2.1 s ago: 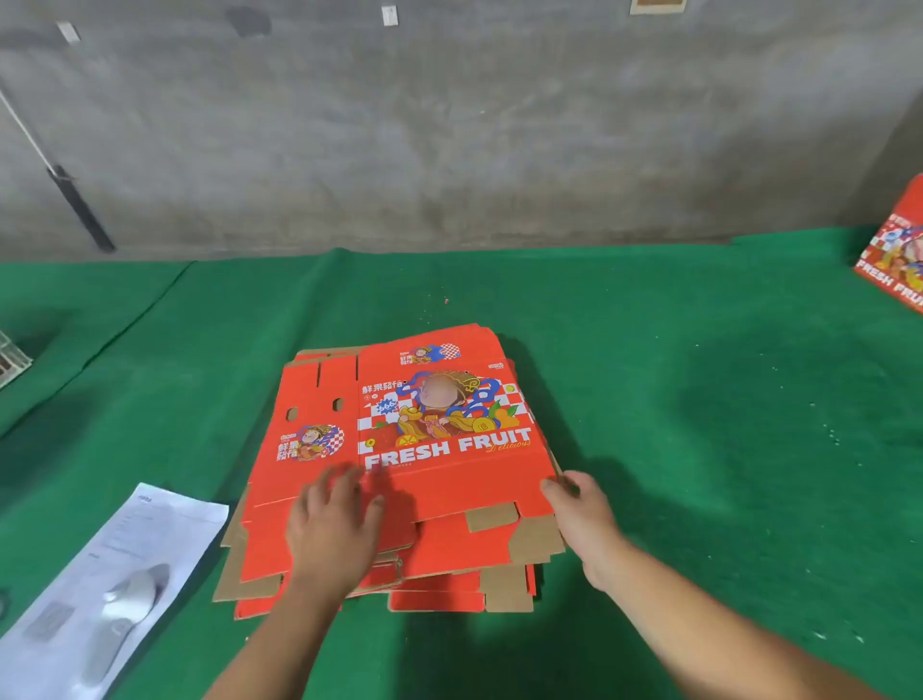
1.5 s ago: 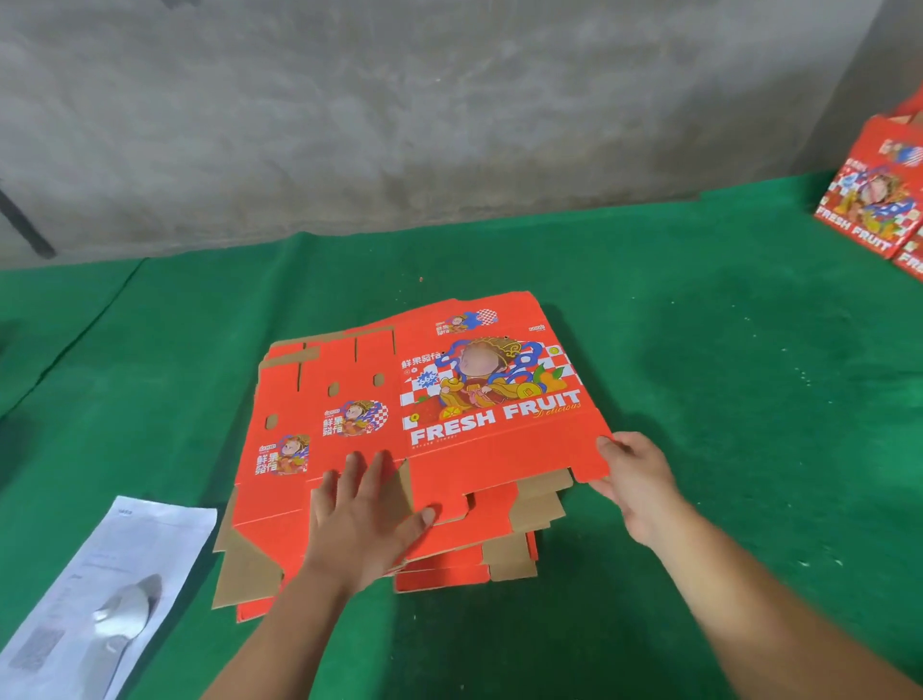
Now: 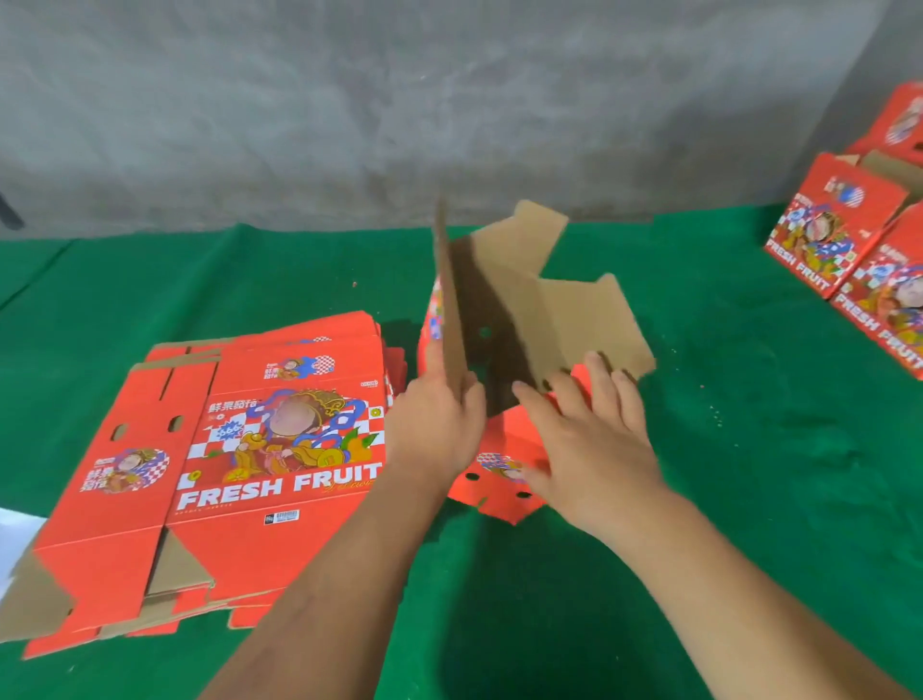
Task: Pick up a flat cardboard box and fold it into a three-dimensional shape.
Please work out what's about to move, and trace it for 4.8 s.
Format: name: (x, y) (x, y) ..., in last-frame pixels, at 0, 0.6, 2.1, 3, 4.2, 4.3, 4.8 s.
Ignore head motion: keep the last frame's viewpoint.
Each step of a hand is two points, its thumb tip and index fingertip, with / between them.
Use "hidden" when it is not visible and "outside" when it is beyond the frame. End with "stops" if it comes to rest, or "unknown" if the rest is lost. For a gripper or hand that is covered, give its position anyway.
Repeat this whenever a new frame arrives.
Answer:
red Fresh Fruit cardboard box: (526, 361) (503, 431) (554, 510) (560, 496) (541, 490) (538, 493) (558, 510)
left hand: (470, 377)/(446, 349) (360, 385)/(361, 360) unknown
right hand: (514, 469)/(514, 383) (590, 493)/(543, 465) (675, 470)/(647, 470) (705, 500)/(680, 514) (557, 460)/(575, 416) (562, 411)/(588, 398) (571, 451)/(569, 411)

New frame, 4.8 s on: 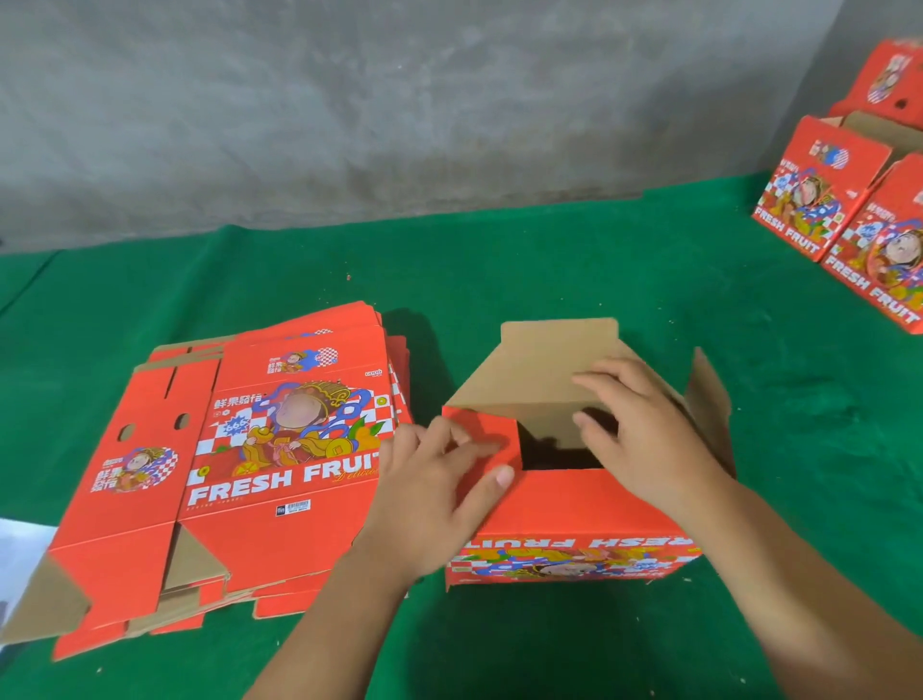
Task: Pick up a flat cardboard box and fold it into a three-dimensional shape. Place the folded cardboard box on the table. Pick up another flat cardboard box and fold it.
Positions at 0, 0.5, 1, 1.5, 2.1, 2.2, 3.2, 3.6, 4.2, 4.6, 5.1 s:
red Fresh Fruit cardboard box: (574, 476) (569, 491) (569, 503) (587, 435) (562, 409) (568, 404) (518, 296) stops
red Fresh Fruit cardboard box: (231, 462) (231, 462) (231, 462) (231, 462) (231, 462) (231, 462) (231, 462) (271, 463) (379, 402) (466, 389) (533, 423)
left hand: (501, 464)/(496, 424) (508, 425)/(507, 396) (527, 430)/(469, 376) (505, 427)/(494, 386) (497, 416)/(482, 404) (499, 417)/(485, 411) (421, 434)/(399, 404) (414, 526)/(396, 475) (203, 474)/(179, 470) (280, 429)/(296, 416) (494, 464)/(476, 426)
right hand: (584, 416)/(580, 378) (650, 432)/(640, 457) (598, 451)/(636, 406) (691, 413)/(687, 413) (623, 429)/(642, 407) (632, 420)/(649, 403) (439, 451)/(436, 434) (406, 471)/(423, 484) (491, 419)/(489, 405) (610, 418)/(611, 394) (570, 487)/(587, 446)

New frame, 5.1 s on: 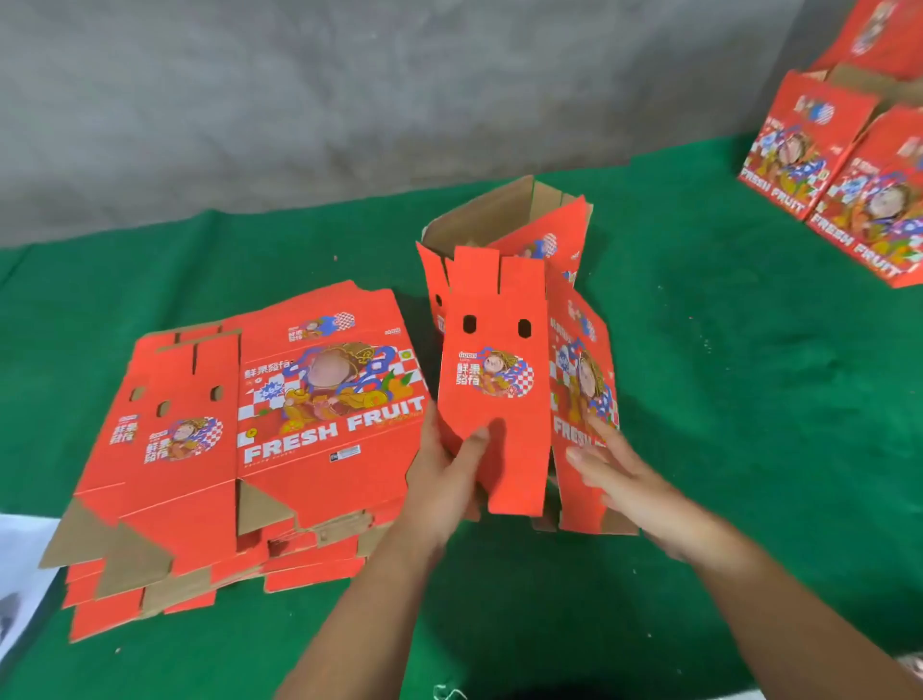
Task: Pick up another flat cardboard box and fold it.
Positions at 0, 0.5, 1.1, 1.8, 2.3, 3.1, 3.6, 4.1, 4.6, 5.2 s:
red Fresh Fruit cardboard box: (526, 390) (583, 371) (595, 372) (587, 403) (604, 342) (596, 370) (566, 377) (568, 385) (554, 368) (557, 399)
left hand: (490, 430)/(471, 395) (592, 437)/(564, 363) (564, 398)/(525, 328) (531, 374)/(516, 357) (509, 296)/(536, 298) (549, 361)/(476, 323) (469, 398)/(486, 372) (499, 375)/(501, 351) (488, 337)/(460, 283) (516, 372)/(459, 323)
right hand: (564, 448)/(580, 410) (564, 459)/(600, 338) (565, 329)/(557, 273) (538, 316)/(533, 319) (548, 359)/(529, 240) (627, 325)/(631, 254) (649, 337)/(648, 287) (588, 380)/(595, 285) (628, 358)/(661, 277) (571, 374)/(590, 301)

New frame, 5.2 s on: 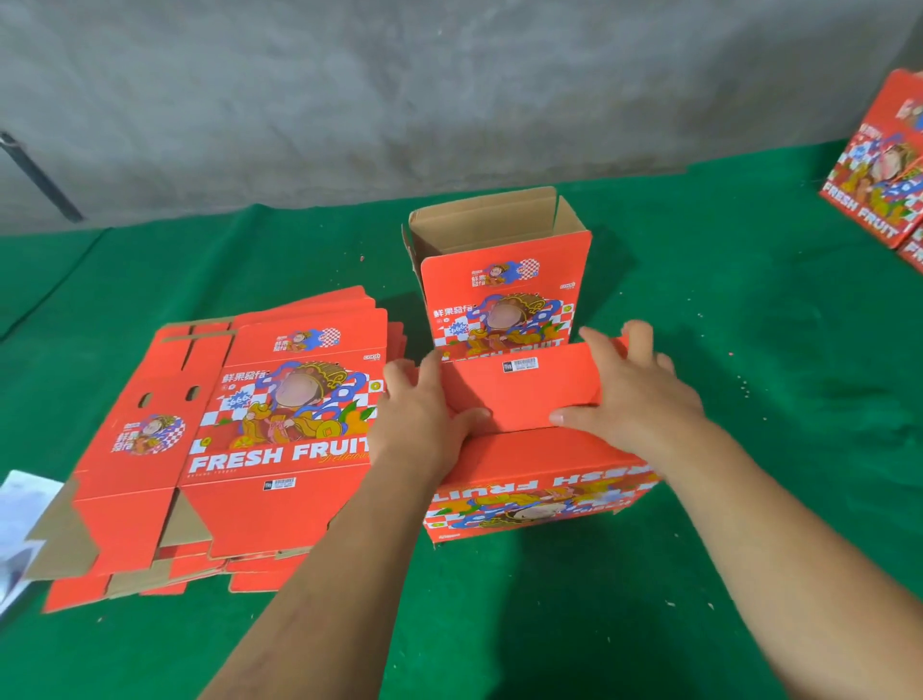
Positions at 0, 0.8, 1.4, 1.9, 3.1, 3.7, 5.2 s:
red Fresh Fruit cardboard box: (537, 440) (552, 452) (545, 474) (560, 470) (532, 460) (538, 442) (530, 373)
left hand: (487, 408)/(434, 347) (443, 387)/(464, 393) (451, 398)/(430, 398) (500, 434)/(473, 356) (520, 438)/(496, 389) (466, 399)/(453, 335) (468, 431)/(433, 407)
right hand: (548, 418)/(582, 336) (631, 373)/(635, 375) (577, 429)/(624, 342) (594, 425)/(625, 340) (534, 464)/(565, 435) (623, 435)/(603, 392) (633, 445)/(628, 380)

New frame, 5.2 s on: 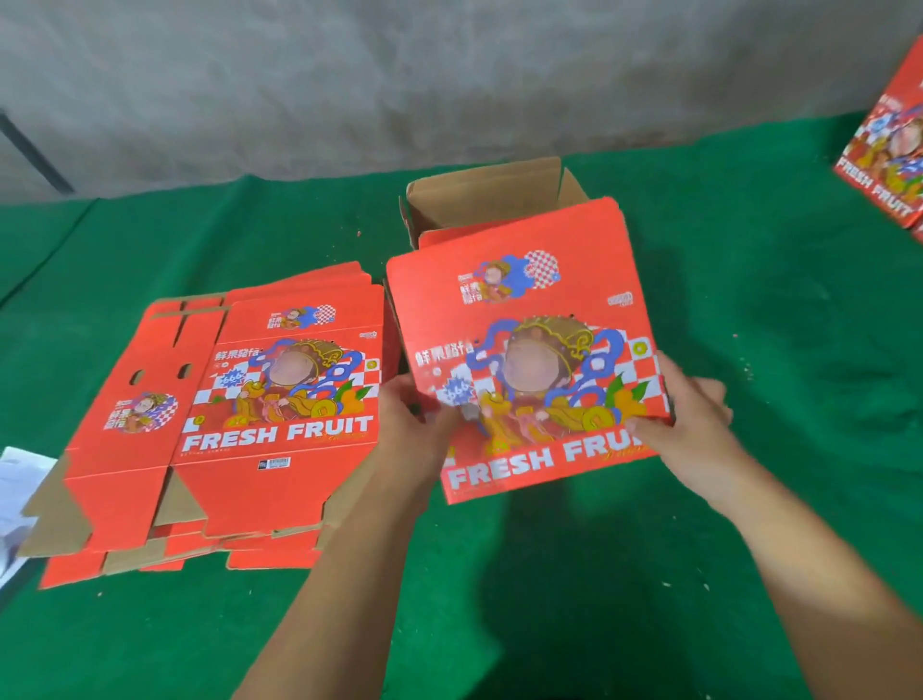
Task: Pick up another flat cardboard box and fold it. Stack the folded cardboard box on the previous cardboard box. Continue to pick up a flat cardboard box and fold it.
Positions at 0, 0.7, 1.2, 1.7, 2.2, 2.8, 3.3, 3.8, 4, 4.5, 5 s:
red Fresh Fruit cardboard box: (531, 354) (534, 256) stops
red Fresh Fruit cardboard box: (234, 416) (234, 416) (234, 416) (359, 408) (476, 390) (497, 428) (505, 469) (513, 501) (499, 465) (490, 444) (493, 453)
left hand: (465, 412)/(430, 387) (486, 309)/(454, 286) (369, 389)/(349, 364) (333, 459)/(319, 433) (294, 419)/(308, 405) (369, 398)/(418, 441) (378, 449)/(369, 436) (407, 513)/(343, 392) (350, 442)/(370, 419) (354, 410)/(360, 394) (337, 397)/(279, 353)
right hand: (633, 427)/(631, 361) (509, 314)/(539, 280) (391, 415)/(392, 400) (467, 410)/(465, 393) (595, 415)/(595, 393) (590, 439)/(617, 378) (580, 544)/(588, 390) (659, 445)/(663, 415) (650, 445)/(725, 396) (527, 456)/(592, 337) (574, 435)/(557, 385)

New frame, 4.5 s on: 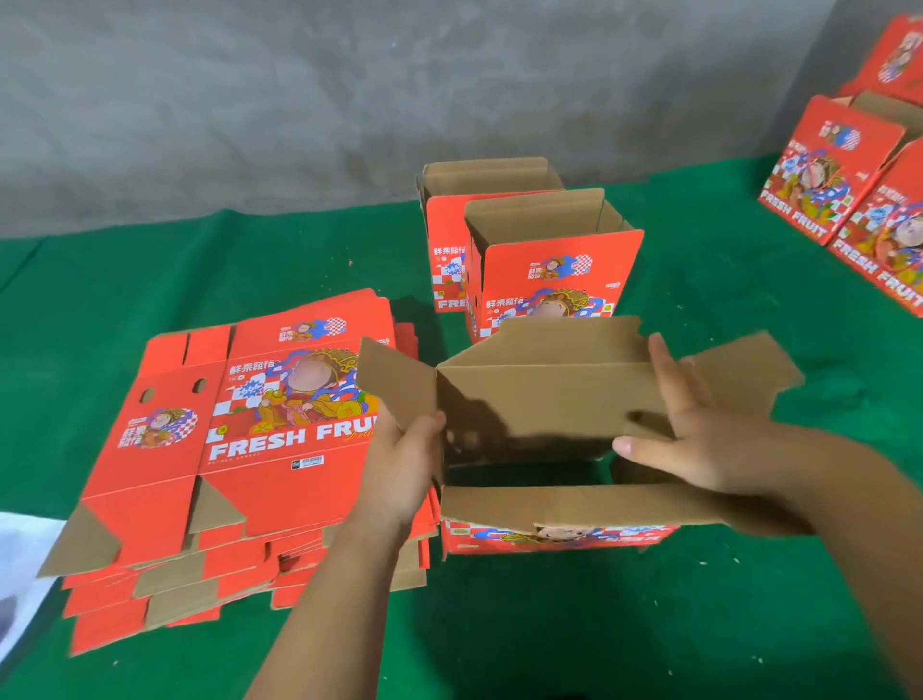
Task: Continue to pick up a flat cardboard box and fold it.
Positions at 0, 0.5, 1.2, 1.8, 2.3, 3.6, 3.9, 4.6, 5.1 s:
red Fresh Fruit cardboard box: (562, 440) (564, 449) (565, 452) (563, 445) (567, 437) (566, 431) (562, 430) (595, 353) (582, 328)
left hand: (436, 418)/(442, 402) (421, 406)/(371, 365) (459, 417)/(409, 350) (468, 420)/(411, 365) (495, 450)/(522, 416) (497, 356)/(483, 371) (515, 388)/(452, 360) (486, 370)/(460, 325) (519, 372)/(493, 345)
right hand: (610, 443)/(654, 334) (646, 421)/(620, 380) (676, 346)/(696, 323) (612, 341)/(627, 307) (587, 387)/(644, 309) (651, 374)/(648, 395) (588, 398)/(600, 325) (687, 350)/(659, 358) (636, 379)/(637, 368)

